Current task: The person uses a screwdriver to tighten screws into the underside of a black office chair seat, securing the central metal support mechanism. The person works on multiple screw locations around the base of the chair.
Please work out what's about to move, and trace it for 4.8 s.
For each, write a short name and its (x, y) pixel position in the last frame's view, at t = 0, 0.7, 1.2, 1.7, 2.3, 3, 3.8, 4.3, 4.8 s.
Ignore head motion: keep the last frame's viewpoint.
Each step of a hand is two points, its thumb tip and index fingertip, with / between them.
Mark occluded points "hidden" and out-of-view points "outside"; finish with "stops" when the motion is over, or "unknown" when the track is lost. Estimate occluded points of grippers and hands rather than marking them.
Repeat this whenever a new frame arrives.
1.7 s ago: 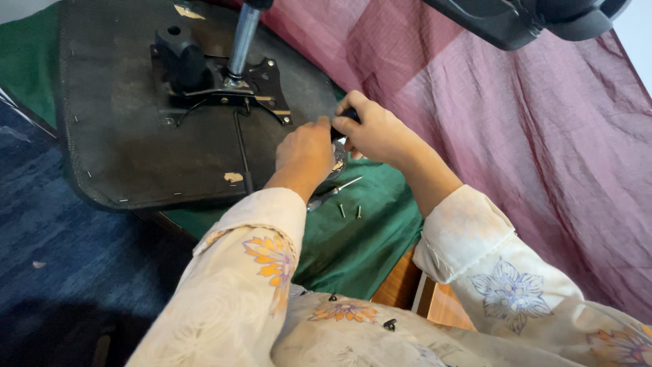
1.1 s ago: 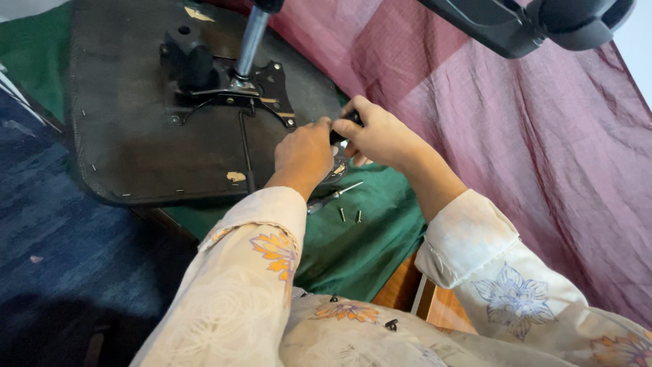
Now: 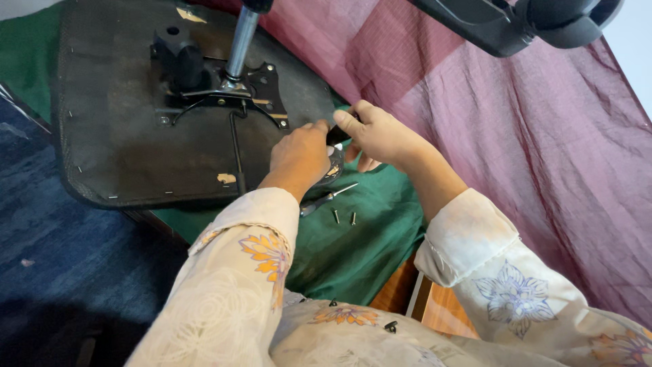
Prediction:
right hand: (339, 116)/(344, 124) (332, 122)/(337, 121) (335, 116)/(343, 119) (338, 120)/(345, 119) (338, 115)/(343, 121) (336, 123)/(342, 120) (342, 137)/(335, 122) (335, 135)/(335, 120) (333, 130)/(334, 118)

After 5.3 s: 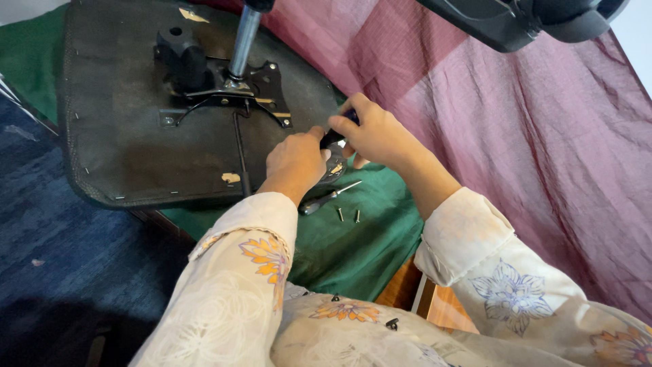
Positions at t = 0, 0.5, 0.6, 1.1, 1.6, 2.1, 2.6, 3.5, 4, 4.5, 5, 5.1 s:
large black-handled screwdriver: (331, 137) (332, 134) (333, 135) (330, 137) (323, 138) (319, 140) (325, 138) (325, 138) (328, 130) (287, 126) stops
left hand: (328, 154)/(322, 138) (329, 149)/(321, 135) (328, 151)/(322, 136) (293, 167)/(295, 151) (291, 187)/(299, 172) (312, 156)/(301, 129) (327, 154)/(315, 134) (326, 154)/(313, 135) (324, 147)/(316, 132) (291, 144)/(279, 131) stops
right hand: (334, 122)/(343, 117) (337, 118)/(347, 112) (333, 120)/(343, 120) (341, 116)/(355, 111) (338, 130)/(335, 114) (324, 129)/(331, 109) (327, 128)/(329, 115) (326, 126)/(335, 125) (335, 136)/(328, 116) (330, 132)/(329, 124) (298, 196)/(283, 171) (300, 197)/(283, 171)

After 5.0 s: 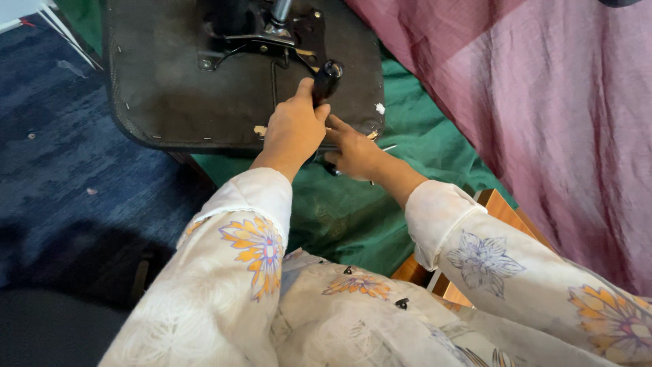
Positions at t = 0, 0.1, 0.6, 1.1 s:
right hand: (329, 160)/(315, 133) (330, 162)/(315, 132) (328, 157)/(326, 126) (326, 160)/(323, 124)

